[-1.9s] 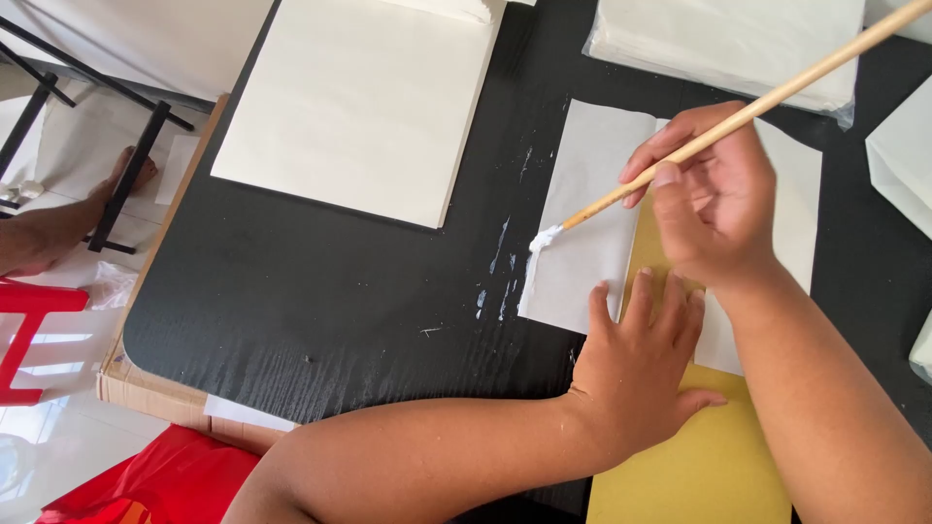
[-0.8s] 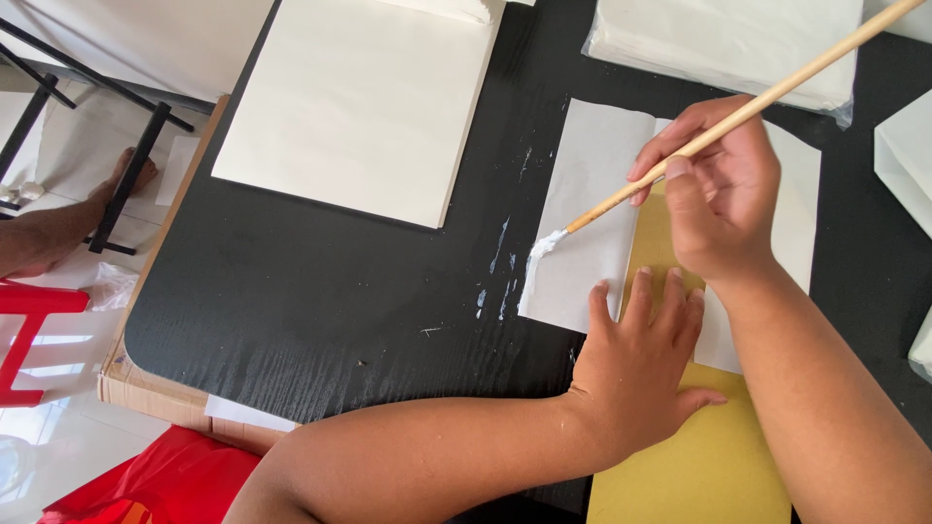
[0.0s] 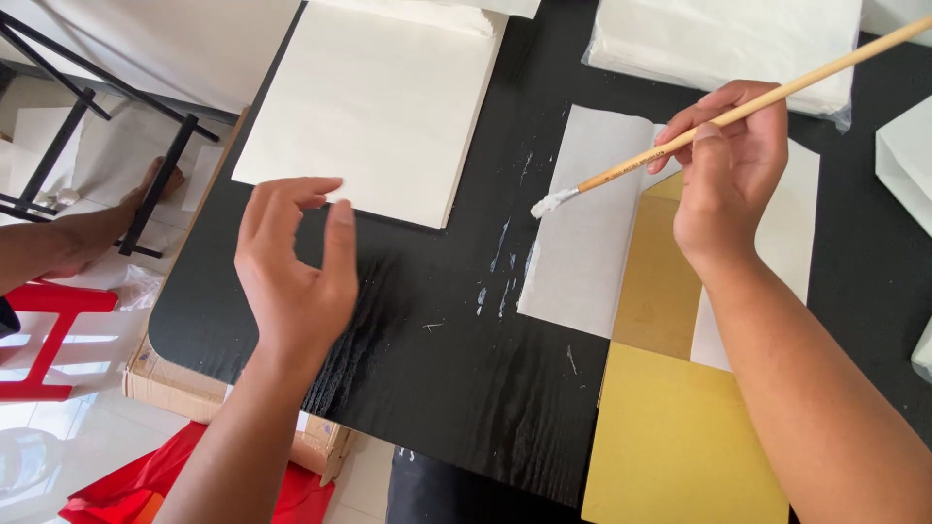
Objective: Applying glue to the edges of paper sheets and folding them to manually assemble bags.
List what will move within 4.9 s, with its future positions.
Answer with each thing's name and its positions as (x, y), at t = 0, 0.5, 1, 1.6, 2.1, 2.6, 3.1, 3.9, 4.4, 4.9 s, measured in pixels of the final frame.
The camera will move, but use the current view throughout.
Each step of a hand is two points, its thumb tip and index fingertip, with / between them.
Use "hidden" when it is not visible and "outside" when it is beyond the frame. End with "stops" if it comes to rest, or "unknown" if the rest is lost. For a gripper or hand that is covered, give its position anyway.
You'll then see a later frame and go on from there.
long wooden glue brush: (740, 112) (723, 112) (726, 104) (731, 106) (725, 106) (709, 102) (704, 100) (710, 91) (728, 104) (736, 101)
left hand: (341, 203)/(343, 189) (728, 458)/(720, 373) (704, 396)/(674, 314) (737, 371)/(741, 349) (702, 385)/(670, 345) (692, 368)/(662, 280) (691, 370)/(663, 279) (690, 369)/(676, 293) stops
right hand: (701, 125)/(704, 114) (677, 143)/(677, 124) (678, 126)/(682, 118) (691, 113)/(691, 113) (688, 114)/(691, 111) (672, 112)/(682, 110) (673, 100)/(687, 106) (685, 88)/(696, 86) (681, 108)/(705, 98) (683, 108)/(703, 101)

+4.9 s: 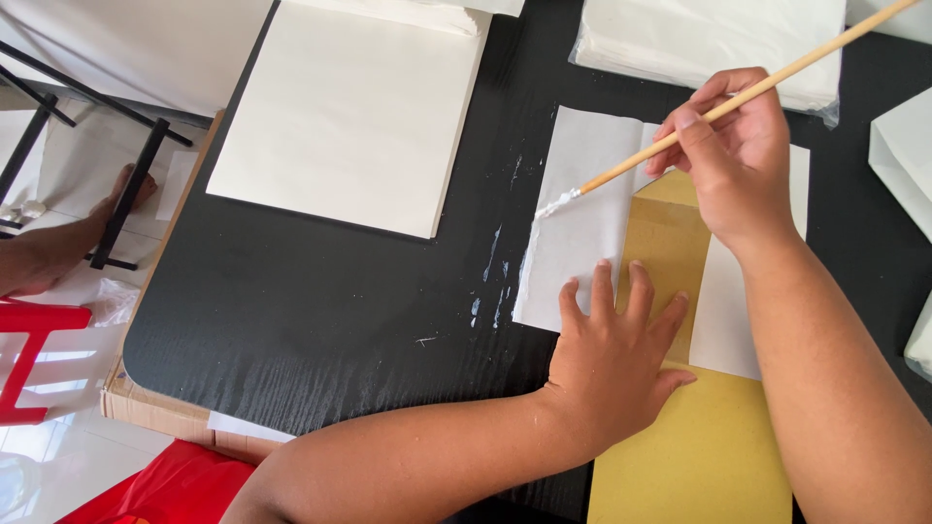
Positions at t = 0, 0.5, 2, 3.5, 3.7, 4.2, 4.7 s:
long wooden glue brush: (732, 103) (725, 109) (740, 111) (745, 101) (753, 95) (742, 113) (743, 108)
right hand: (678, 111)/(699, 103) (669, 116)/(689, 108) (692, 121)/(709, 101) (704, 93)/(731, 80) (710, 86)/(741, 73) (701, 126)/(719, 105) (694, 114)/(717, 95)

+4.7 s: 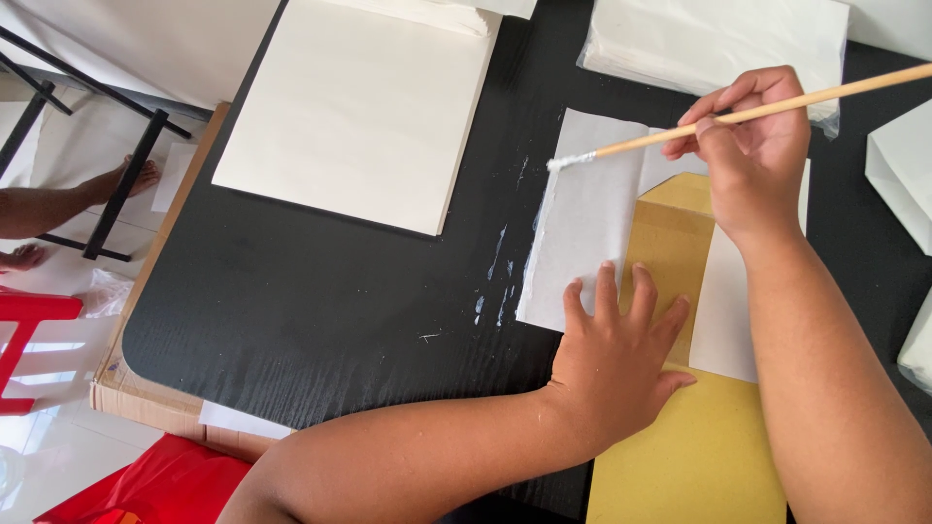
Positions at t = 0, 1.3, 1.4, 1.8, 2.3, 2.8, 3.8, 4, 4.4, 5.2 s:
long wooden glue brush: (750, 115) (678, 29) (679, 23) (683, 10) (722, 41) (731, 57) (753, 47) (746, 38) (716, 25) outside
right hand: (702, 120)/(726, 102) (658, 11)/(673, 25) (660, 1)/(676, 12) outside/(680, 5) (708, 31)/(720, 21) (711, 73)/(715, 53) (727, 54)/(740, 36) (731, 30)/(743, 25) (706, 3)/(722, 8) outside

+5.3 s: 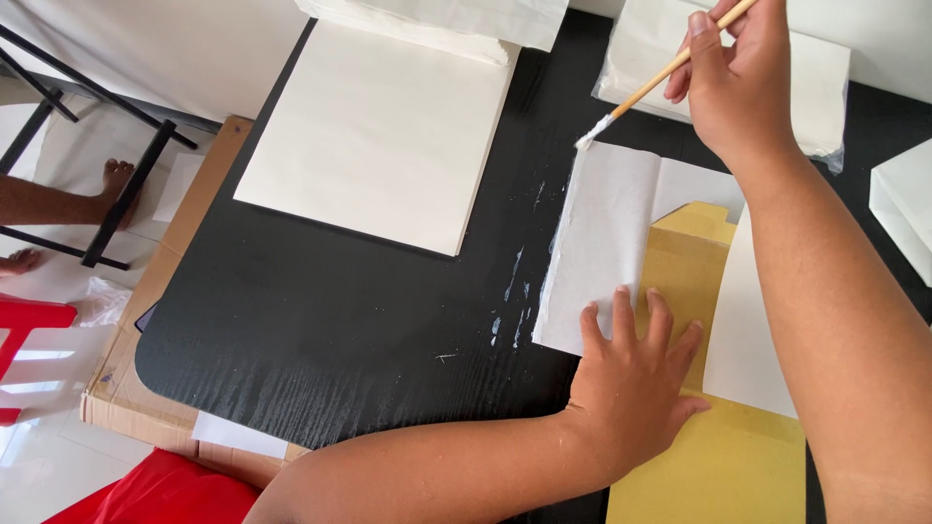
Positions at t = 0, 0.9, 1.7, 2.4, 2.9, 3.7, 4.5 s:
long wooden glue brush: (708, 35) (712, 66) (717, 39) (738, 39) (672, 111) (689, 81) (719, 27)
right hand: (706, 12)/(716, 21) (692, 53)/(711, 47) (712, 20)/(722, 28) (734, 14)/(744, 23) (640, 119)/(655, 117) (670, 72)/(684, 71) (711, 2)/(721, 9)

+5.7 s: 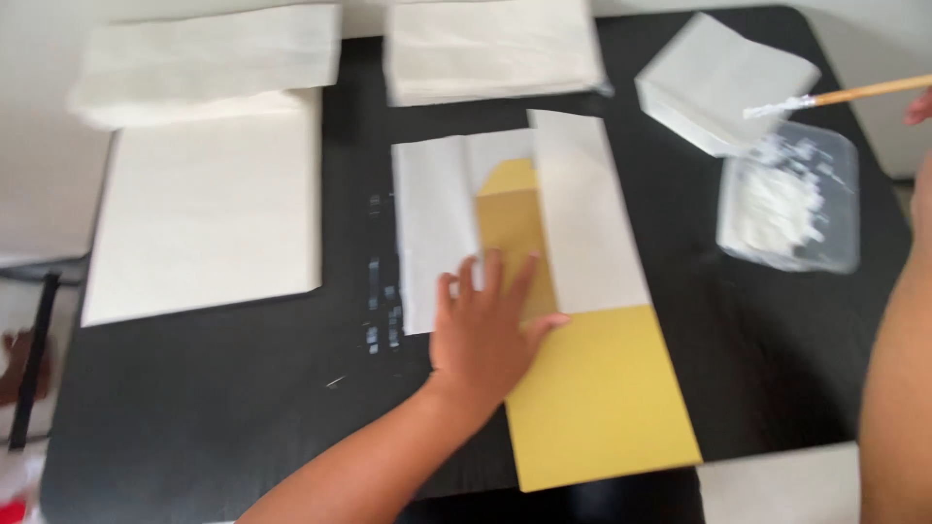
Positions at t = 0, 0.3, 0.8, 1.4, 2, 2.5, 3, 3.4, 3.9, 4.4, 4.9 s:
long wooden glue brush: (888, 87) (861, 109) (800, 103) outside stops
creased white paper sheet: (517, 221) (517, 221) (517, 221) (517, 221) (517, 221) (627, 252) (626, 248) (628, 248) (635, 242) (657, 249) (673, 251)
left hand: (563, 316)/(527, 253) (522, 313)/(481, 257) (521, 324)/(484, 251) (576, 334)/(533, 268) (593, 402)/(544, 351) (618, 411)/(575, 333) (580, 366)/(560, 343) (581, 371)/(553, 341) (604, 360)/(558, 294) (643, 369)/(607, 284) (654, 371)/(626, 315)
right hand: outside/(918, 99) (851, 88)/(859, 95) (777, 110)/(753, 105) (846, 127)/(874, 104) (650, 247)/(640, 207) (651, 248)/(639, 211) (647, 245)/(638, 215) (647, 245)/(638, 215) (650, 244)/(640, 216) (651, 244)/(642, 214) (672, 241)/(648, 208)

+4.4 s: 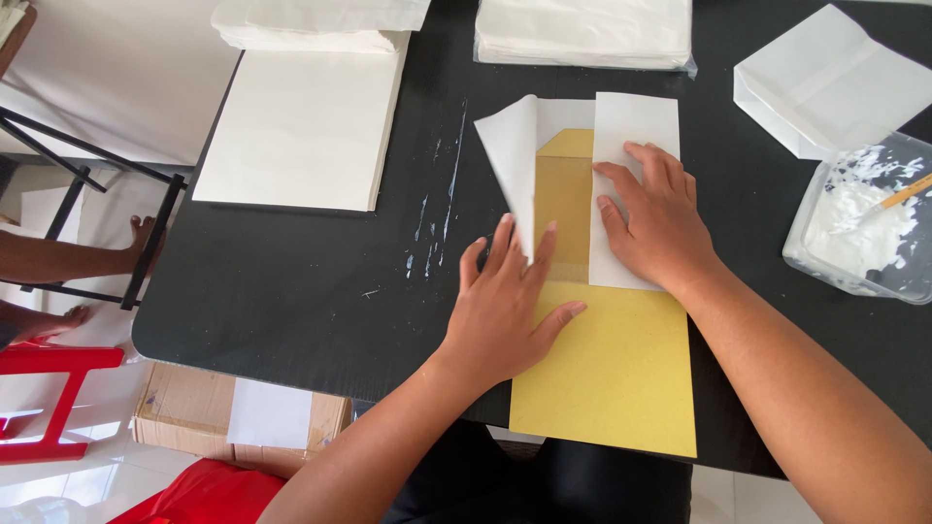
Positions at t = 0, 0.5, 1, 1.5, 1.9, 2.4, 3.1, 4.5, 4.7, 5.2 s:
creased white paper sheet: (582, 189) (601, 192) (601, 188) (603, 187) (602, 188) (603, 189) (606, 188) (605, 190) (607, 188) (607, 182)
left hand: (583, 306)/(552, 232) (598, 310)/(583, 266) (581, 325)/(583, 283) (576, 342)/(594, 303) (556, 253)/(578, 241) (587, 249)/(592, 185) (589, 263)/(617, 159) (609, 192)/(624, 110) (607, 191)/(623, 107) (608, 288)/(609, 199)
right hand: (605, 198)/(599, 173) (627, 195)/(605, 166) (633, 198)/(599, 172) (634, 200)/(599, 170) (633, 200)/(599, 171) (631, 196)/(604, 166) (621, 196)/(622, 158) (618, 198)/(622, 154) (606, 242)/(608, 202) (629, 226)/(614, 203)

